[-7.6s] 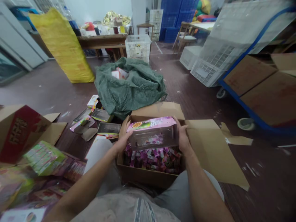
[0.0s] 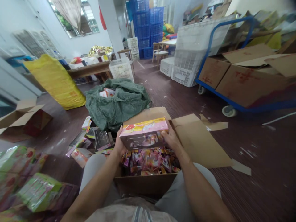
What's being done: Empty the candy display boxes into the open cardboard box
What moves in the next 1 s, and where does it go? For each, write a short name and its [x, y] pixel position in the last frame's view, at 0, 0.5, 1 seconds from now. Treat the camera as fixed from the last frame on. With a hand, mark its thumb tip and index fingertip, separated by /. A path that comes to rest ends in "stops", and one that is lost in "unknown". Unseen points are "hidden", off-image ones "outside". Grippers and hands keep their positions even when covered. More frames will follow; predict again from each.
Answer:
yellow and pink candy display box: [144, 134] [140, 138] [135, 135]
left hand: [123, 129]/[131, 126] [120, 137]/[127, 133] [117, 133]/[123, 126]
right hand: [157, 133]/[159, 119] [170, 129]/[175, 117] [164, 129]/[157, 120]

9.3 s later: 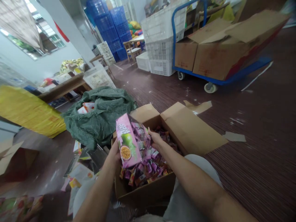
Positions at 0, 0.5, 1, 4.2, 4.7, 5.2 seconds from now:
pink passion fruit candy display box: [132, 140] [135, 139] [133, 137] [73, 166] stops
peach-orange candy display box: hidden hidden hidden outside outside [120, 183]

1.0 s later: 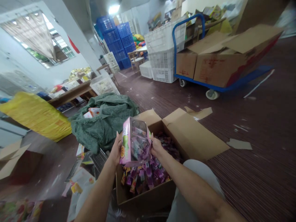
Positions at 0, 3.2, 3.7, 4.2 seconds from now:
pink passion fruit candy display box: [135, 142] [76, 169] stops
peach-orange candy display box: hidden outside outside [123, 186]

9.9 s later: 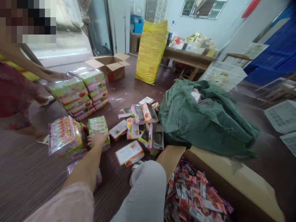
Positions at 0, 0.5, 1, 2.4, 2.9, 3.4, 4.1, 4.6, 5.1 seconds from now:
green guava candy display box: [99, 129] [125, 129] outside outside outside outside outside outside outside
left hand: [109, 133]/[91, 131] [122, 132]/[118, 128] outside/[194, 213] unknown

